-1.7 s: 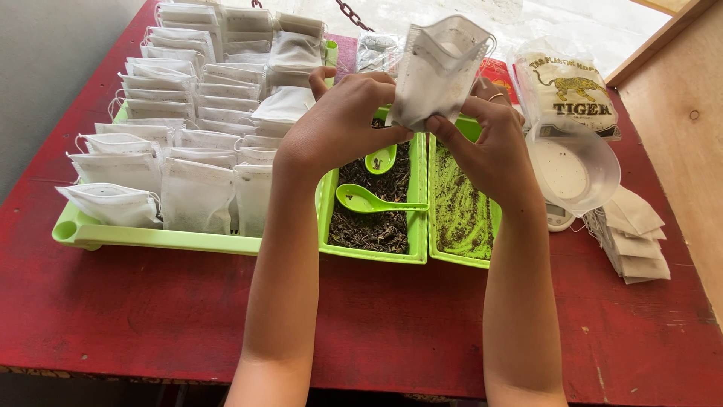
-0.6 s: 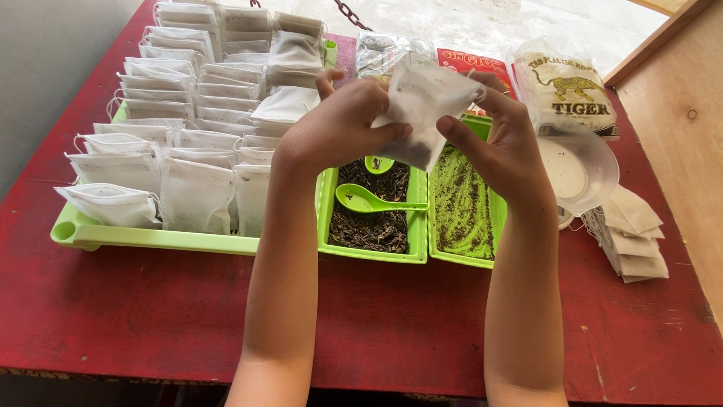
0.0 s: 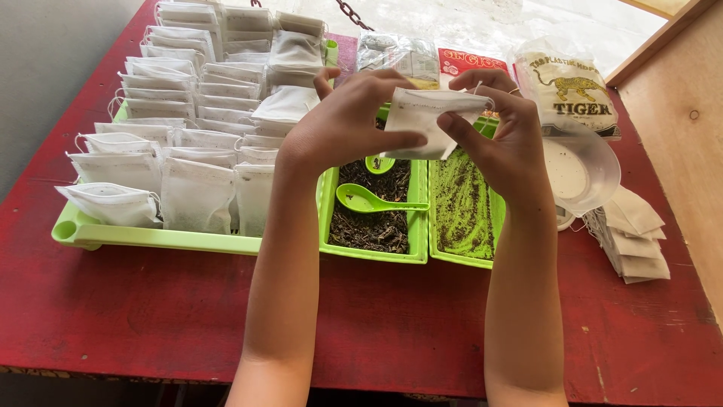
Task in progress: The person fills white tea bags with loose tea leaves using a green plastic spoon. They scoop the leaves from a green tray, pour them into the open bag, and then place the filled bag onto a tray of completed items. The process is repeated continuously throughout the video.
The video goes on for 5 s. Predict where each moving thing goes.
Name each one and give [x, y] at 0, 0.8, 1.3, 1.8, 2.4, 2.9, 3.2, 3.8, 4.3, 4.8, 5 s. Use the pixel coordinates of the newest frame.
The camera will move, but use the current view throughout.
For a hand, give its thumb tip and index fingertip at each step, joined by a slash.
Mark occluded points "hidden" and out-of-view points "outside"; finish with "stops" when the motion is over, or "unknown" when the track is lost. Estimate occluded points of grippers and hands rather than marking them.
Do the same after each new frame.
white drawstring tea bag: [429, 122] [395, 142] [415, 131] [414, 141] [408, 151] [416, 144] [426, 121] [387, 109] stops
green plastic spoon: [373, 201] [373, 201] [373, 201] [373, 201] [373, 201] [373, 201] [373, 201] [373, 201] [375, 184] [368, 202] [379, 190]
left hand: [428, 144]/[416, 107] [387, 116]/[393, 118] [424, 129]/[397, 113] [411, 127]/[416, 116] [418, 125]/[409, 133] [406, 110]/[403, 121] [442, 177]/[449, 89] [386, 137]/[371, 133] [385, 139]/[369, 130] [384, 141]/[370, 136] [380, 141]/[366, 138]
right hand: [439, 115]/[445, 104] [429, 140]/[425, 115] [423, 125]/[436, 119] [419, 129]/[434, 124] [418, 133]/[429, 127] [437, 127]/[451, 124] [435, 127]/[452, 119] [410, 182]/[408, 160] [394, 181]/[399, 174] [373, 180]/[375, 176] [389, 165]/[389, 160]

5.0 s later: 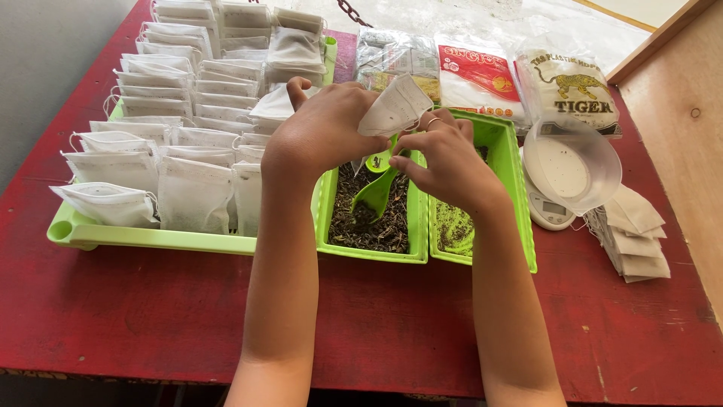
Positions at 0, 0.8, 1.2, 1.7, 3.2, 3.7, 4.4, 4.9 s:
white drawstring tea bag: [392, 111] [393, 115] [390, 118] [369, 127] [365, 112] [384, 114] [409, 120] [428, 100]
green plastic spoon: [380, 190] [399, 178] [410, 170] [465, 124] [373, 182] [378, 200] stops
left hand: [381, 141]/[367, 137] [390, 147]/[380, 134] [384, 149]/[377, 136] [335, 145]/[340, 141] [368, 140]/[354, 124] [386, 141]/[370, 121] [402, 159]/[374, 145] [423, 138]/[392, 132]
right hand: [390, 165]/[390, 159] [411, 155]/[418, 157] [432, 138]/[435, 145] [518, 93]/[516, 105] [394, 158]/[397, 159] [394, 138]/[405, 140] [437, 114]/[438, 102] [407, 141]/[419, 124]

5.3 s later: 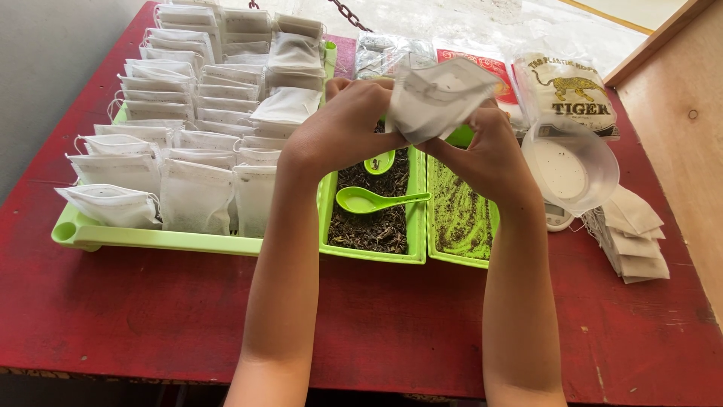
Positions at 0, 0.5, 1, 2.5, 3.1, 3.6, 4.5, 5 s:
white drawstring tea bag: [438, 99] [419, 100] [429, 114] [490, 109] [595, 146] [582, 151] [580, 142] [581, 142]
left hand: [420, 145]/[409, 136] [410, 154]/[387, 137] [408, 126]/[402, 126] [458, 87]/[452, 104] [563, 107]/[570, 127] [567, 121]/[569, 123] [549, 134]/[555, 109] [560, 127]/[569, 98]
right hand: [407, 134]/[416, 120] [416, 151]/[417, 138] [425, 133]/[430, 129] [516, 102]/[524, 98] [631, 137]/[636, 143] [615, 150]/[618, 150] [643, 174]/[640, 166] [613, 150]/[623, 137]

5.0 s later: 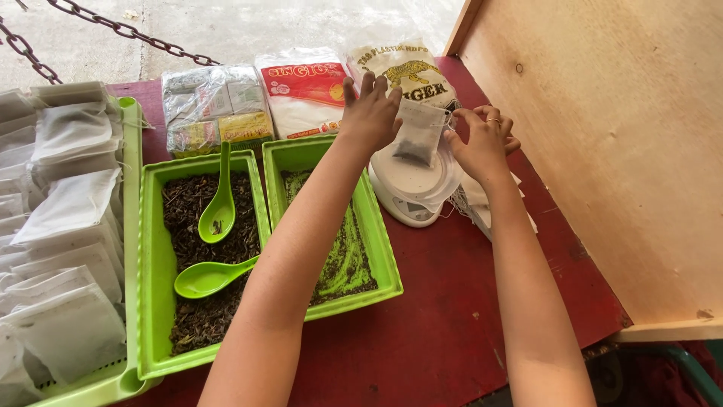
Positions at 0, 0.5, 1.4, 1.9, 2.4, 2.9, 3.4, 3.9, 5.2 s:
white drawstring tea bag: [418, 133] [421, 138] [325, 124] [76, 186] outside [27, 237] [44, 204] [67, 196] [73, 195]
left hand: [398, 122]/[397, 91] [387, 118]/[403, 113] [285, 90]/[285, 92] outside outside outside outside outside/[39, 222] [468, 187]/[470, 177]
right hand: [447, 133]/[454, 116] [445, 120]/[444, 121] [364, 88]/[359, 85] [85, 145]/[75, 138] outside [52, 258]/[54, 251] [43, 223]/[52, 221] [76, 230]/[74, 206] [496, 163]/[494, 157]

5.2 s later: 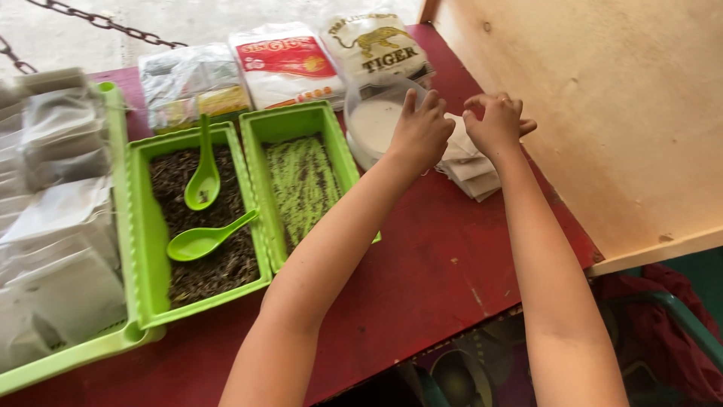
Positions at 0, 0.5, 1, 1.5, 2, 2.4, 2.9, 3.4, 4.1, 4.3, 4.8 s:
white drawstring tea bag: [461, 138] [470, 138] [479, 140] [437, 90] [238, 110] [188, 126] [205, 184] [181, 190] [197, 176] [197, 184] [189, 181]
left hand: [442, 140]/[443, 131] [457, 135]/[456, 136] [466, 123]/[468, 124] [421, 75]/[420, 82] [208, 94]/[202, 99] [155, 129]/[146, 127] [204, 168]/[200, 176] [165, 168]/[163, 170] [186, 156]/[157, 156] [176, 151]/[178, 157] [169, 149]/[168, 152]
right hand: [466, 114]/[464, 109] [474, 133]/[477, 126] [493, 118]/[485, 116] [449, 77]/[434, 76] [251, 95]/[251, 101] [225, 95]/[222, 60] [191, 171]/[182, 155] [236, 162]/[224, 149] [186, 163]/[216, 156] [181, 168]/[211, 160] [187, 160]/[187, 152]

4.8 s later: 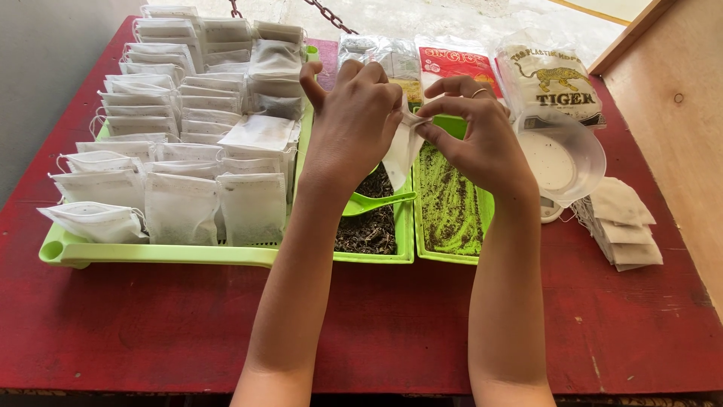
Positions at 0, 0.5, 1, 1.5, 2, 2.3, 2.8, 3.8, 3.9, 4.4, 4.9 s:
green plastic spoon: [366, 203] [366, 203] [366, 203] [366, 203] [366, 203] [366, 203] [366, 203] [366, 203] [362, 202] [364, 185] [366, 207]
white drawstring tea bag: [404, 147] [408, 149] [398, 149] [412, 114] [421, 110] [418, 119] [410, 138] [364, 133] [362, 133] [361, 130] [354, 132]
left hand: [397, 114]/[395, 116] [411, 126]/[412, 122] [399, 113]/[401, 124] [404, 111]/[397, 113] [409, 120]/[401, 126] [390, 114]/[384, 116] [422, 116]/[409, 122] [351, 155]/[347, 138] [353, 154]/[347, 136] [352, 149]/[344, 137] [344, 149]/[338, 133]
right hand: [415, 128]/[417, 122] [410, 128]/[424, 119] [418, 128]/[422, 124] [430, 118]/[436, 88] [425, 119]/[426, 104] [429, 129]/[434, 116] [434, 115]/[437, 113] [398, 183]/[405, 162] [398, 199]/[401, 185] [379, 167]/[384, 155] [375, 185]/[373, 174]

